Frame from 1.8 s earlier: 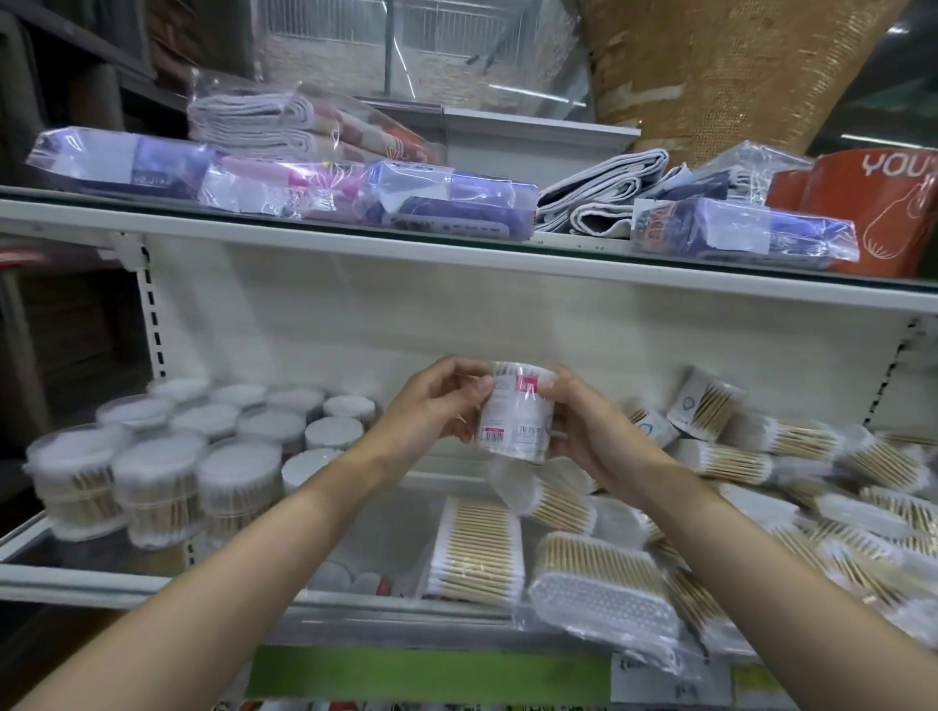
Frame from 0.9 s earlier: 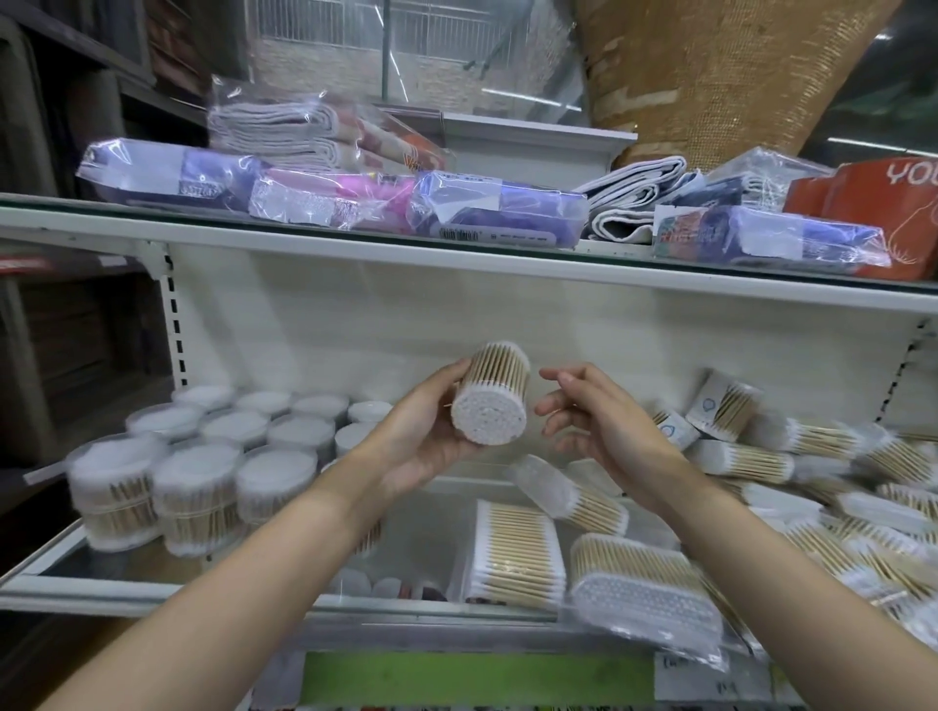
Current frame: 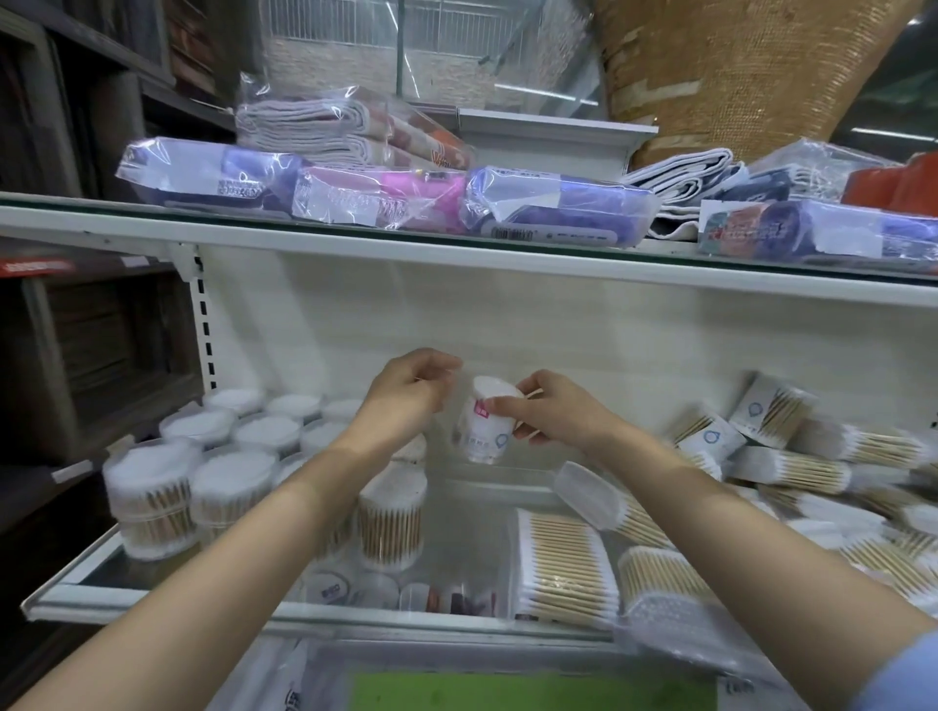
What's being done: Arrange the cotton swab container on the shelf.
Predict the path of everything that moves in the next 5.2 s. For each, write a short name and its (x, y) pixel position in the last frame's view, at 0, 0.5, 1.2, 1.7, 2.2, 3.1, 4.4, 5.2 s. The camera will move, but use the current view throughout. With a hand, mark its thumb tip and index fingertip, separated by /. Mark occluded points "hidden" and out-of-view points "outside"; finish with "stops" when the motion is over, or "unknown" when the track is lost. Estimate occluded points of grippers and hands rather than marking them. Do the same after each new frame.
round cotton swab container: (488, 419) (453, 442) (462, 434) stops
round cotton swab container: (706, 435) (706, 435) (706, 435) (710, 440) (692, 415) (594, 384) (540, 403) (503, 408)
left hand: (441, 385)/(465, 367) (427, 382)/(443, 371) (561, 415)/(575, 407) (687, 427)/(682, 406) (684, 425)/(677, 400) (592, 397)/(588, 386) (575, 391)/(531, 374) (518, 403)/(488, 367)
right hand: (480, 401)/(507, 399) (465, 445)/(485, 420) (581, 424)/(584, 401) (757, 436)/(735, 412) (738, 417)/(714, 382) (617, 387)/(606, 379) (585, 358)/(555, 383) (518, 391)/(526, 365)

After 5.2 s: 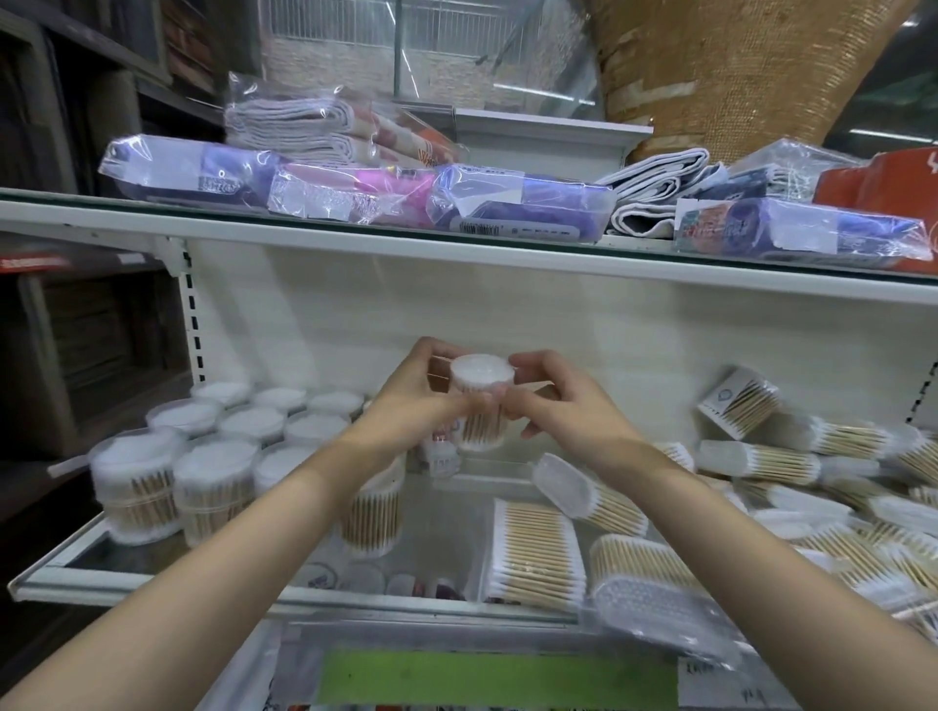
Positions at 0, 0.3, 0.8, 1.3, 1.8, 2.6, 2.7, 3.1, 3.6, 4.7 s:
round cotton swab container: (481, 400) (467, 399) (437, 464) (431, 447) stops
round cotton swab container: (739, 402) (739, 402) (739, 402) (739, 402) (746, 395) (640, 398) (617, 389) (583, 405) (543, 409) (495, 420)
left hand: (494, 395)/(467, 360) (491, 427)/(447, 372) (402, 364)/(397, 353) (593, 398)/(585, 389) (754, 403)/(727, 383) (648, 346)/(649, 368) (618, 341)/(626, 361) (577, 372)/(563, 370) (570, 400)/(522, 384) (496, 438)/(483, 352)
right hand: (492, 383)/(503, 358) (442, 402)/(474, 373) (429, 462)/(431, 416) (578, 425)/(578, 389) (762, 416)/(764, 377) (673, 385)/(658, 373) (656, 383)/(636, 377) (610, 374)/(571, 384) (565, 365)/(546, 402) (509, 406)/(509, 364)

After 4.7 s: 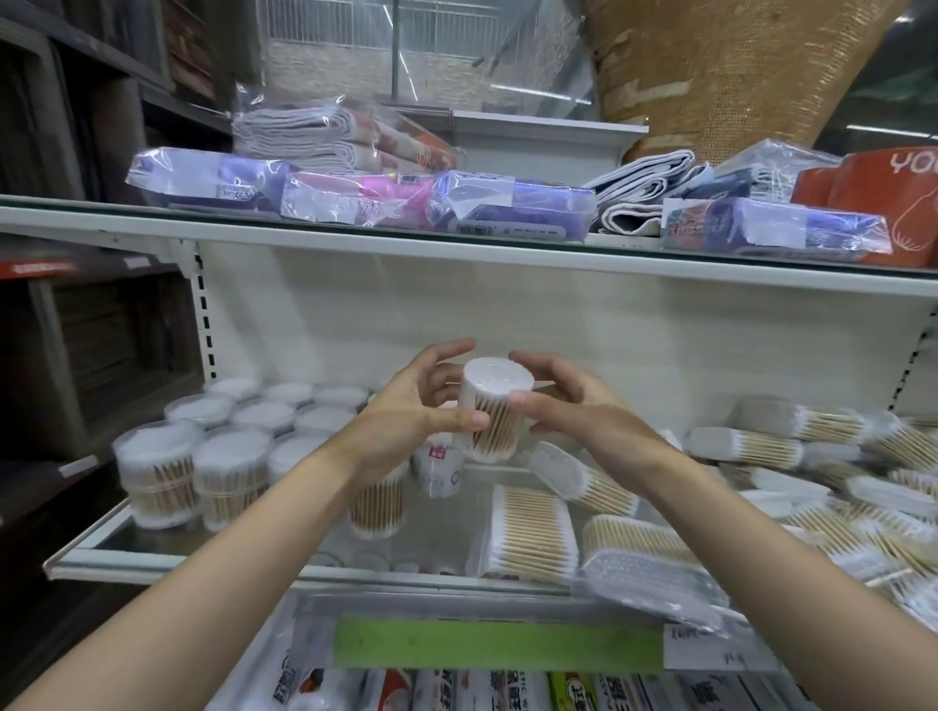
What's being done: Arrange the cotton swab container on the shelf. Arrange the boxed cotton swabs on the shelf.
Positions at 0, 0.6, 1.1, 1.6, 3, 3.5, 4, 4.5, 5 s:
round cotton swab container: (492, 409) (444, 461) (437, 491) (438, 482) stops
flat cotton swab pack: (585, 481) (585, 481) (585, 481) (592, 488) (636, 412) (645, 423) (654, 396) (550, 393) (516, 423)
left hand: (492, 423)/(480, 345) (389, 357)/(384, 355) (441, 376)/(440, 366) (555, 483)/(594, 446) (638, 385)/(628, 395) (572, 392)/(620, 410) (584, 391)/(596, 374) (476, 371)/(490, 358) (461, 389)/(467, 397)
right hand: (504, 393)/(504, 356) (419, 453)/(438, 403) (406, 491)/(444, 416) (611, 432)/(595, 414) (673, 390)/(635, 396) (649, 413)/(635, 402) (619, 410)/(607, 390) (550, 393)/(556, 373) (529, 424)/(539, 400)

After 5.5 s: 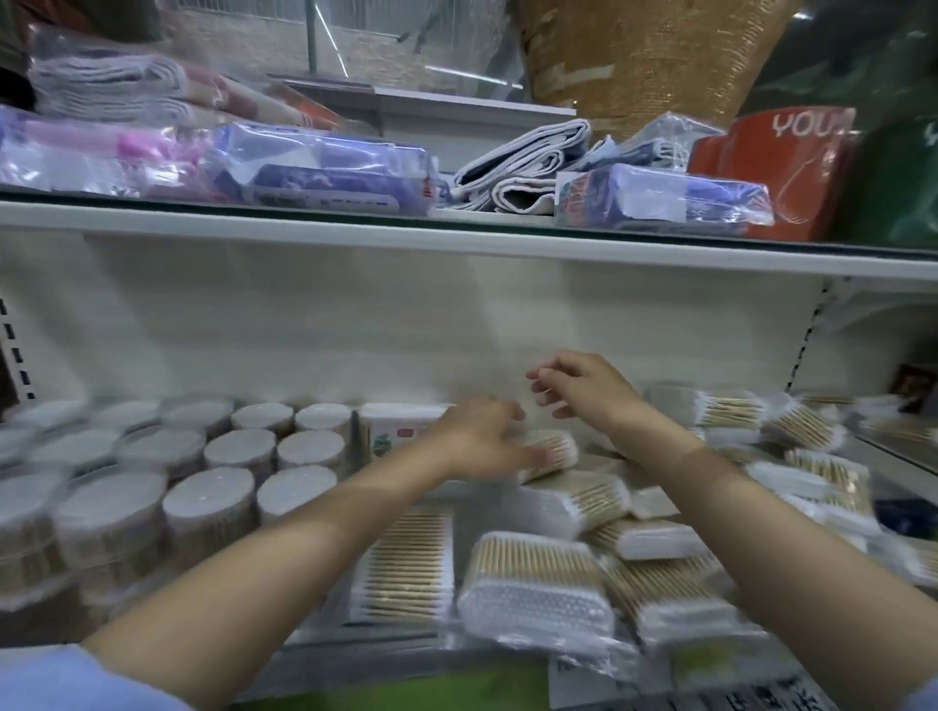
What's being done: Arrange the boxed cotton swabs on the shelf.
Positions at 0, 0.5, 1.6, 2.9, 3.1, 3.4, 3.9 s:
flat cotton swab pack: (539, 454) (518, 399) (503, 406) (491, 435) (491, 427) (488, 423) (484, 421)
left hand: (554, 452)/(523, 414) (483, 400)/(509, 408) (492, 415)/(486, 412) (464, 404)/(484, 418) (461, 431)/(458, 401) (461, 432)/(454, 397) (452, 376)/(459, 364)
right hand: (540, 371)/(527, 379) (570, 373)/(570, 363) (545, 409)/(527, 395) (523, 411)/(528, 422) (529, 440)/(531, 409) (522, 433)/(521, 402) (487, 394)/(497, 371)

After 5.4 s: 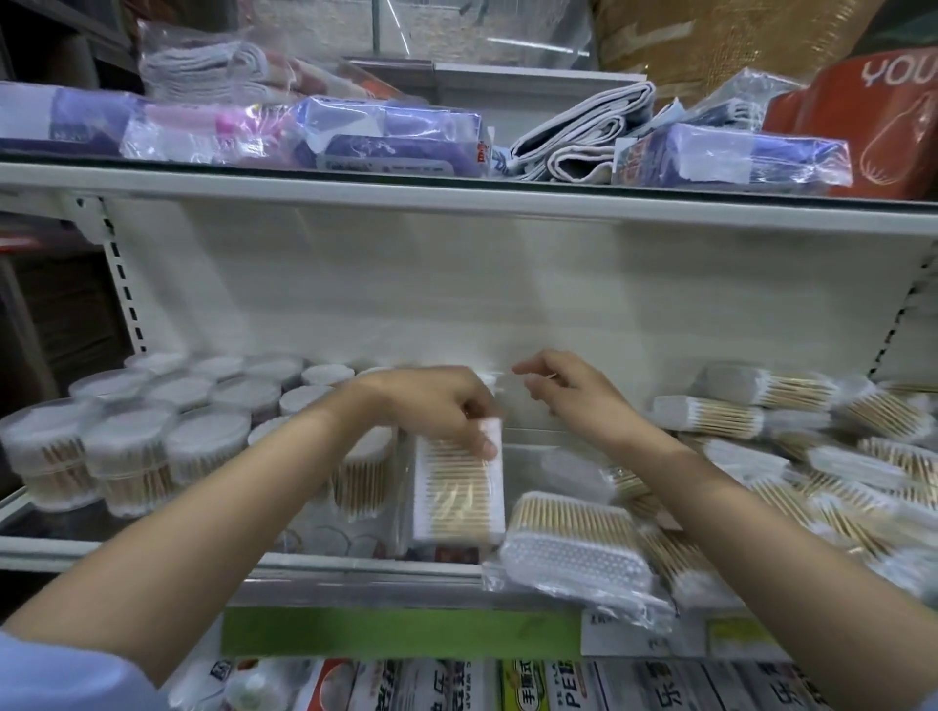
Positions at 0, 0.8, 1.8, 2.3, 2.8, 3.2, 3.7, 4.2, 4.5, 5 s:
flat cotton swab pack: (457, 484) (548, 409) (537, 385) (538, 392) (499, 388) (496, 370) (478, 375) (447, 429) (441, 436) (434, 437)
left hand: (499, 449)/(487, 441) (535, 399)/(502, 370) (508, 398)/(483, 387) (518, 389)/(516, 400) (509, 365)/(457, 353) (460, 330)/(451, 339) (452, 358)/(450, 341) (433, 416)/(421, 377) (448, 420)/(439, 367) (580, 424)/(557, 438)
right hand: (523, 371)/(511, 370) (561, 415)/(564, 378) (547, 392)/(534, 384) (550, 390)/(528, 372) (541, 405)/(535, 386) (540, 358)/(533, 359) (523, 373)/(512, 364) (480, 422)/(495, 405) (479, 428)/(494, 413) (627, 395)/(624, 391)

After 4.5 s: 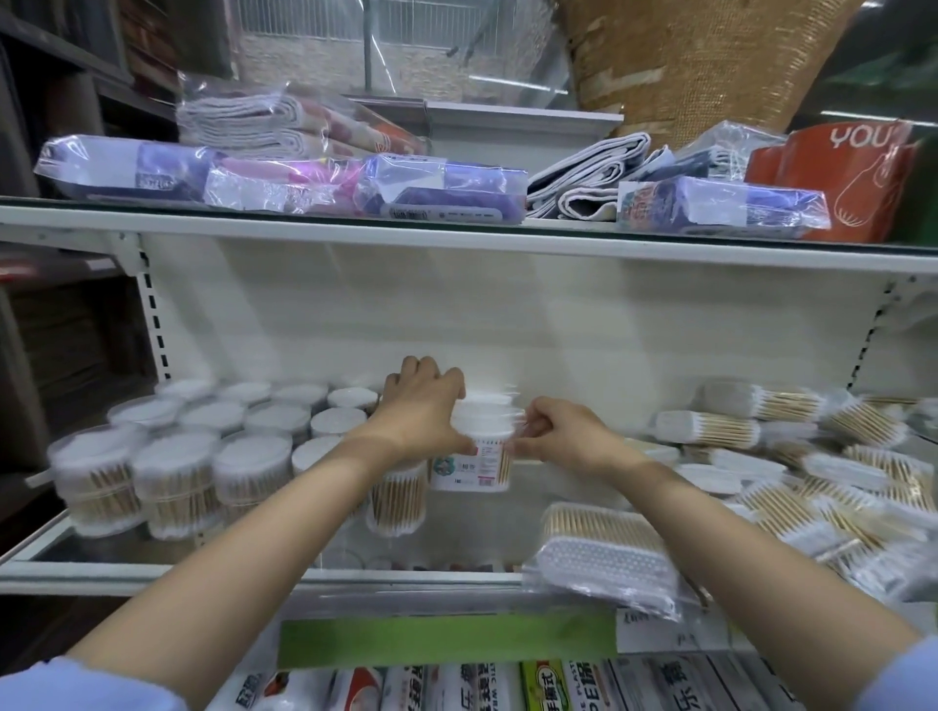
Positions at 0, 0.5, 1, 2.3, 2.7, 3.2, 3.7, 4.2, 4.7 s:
flat cotton swab pack: (472, 453) (490, 460) stops
flat cotton swab pack: (592, 480) (592, 480) (604, 403) (575, 410) (596, 417) (609, 419) (582, 418) (584, 430) (560, 412)
left hand: (476, 438)/(464, 388) (597, 438)/(575, 453) (605, 403)/(569, 371) (620, 467)/(601, 442) (575, 425)/(561, 428) (584, 436)/(575, 435) (574, 412)/(590, 417) (569, 412)/(561, 419) (584, 343)/(536, 364)
right hand: (505, 445)/(518, 431) (640, 411)/(638, 407) (651, 383)/(647, 377) (626, 440)/(627, 448) (644, 424)/(626, 427) (642, 425)/(640, 424) (645, 429)/(629, 415) (637, 440)/(615, 440) (565, 410)/(584, 394)

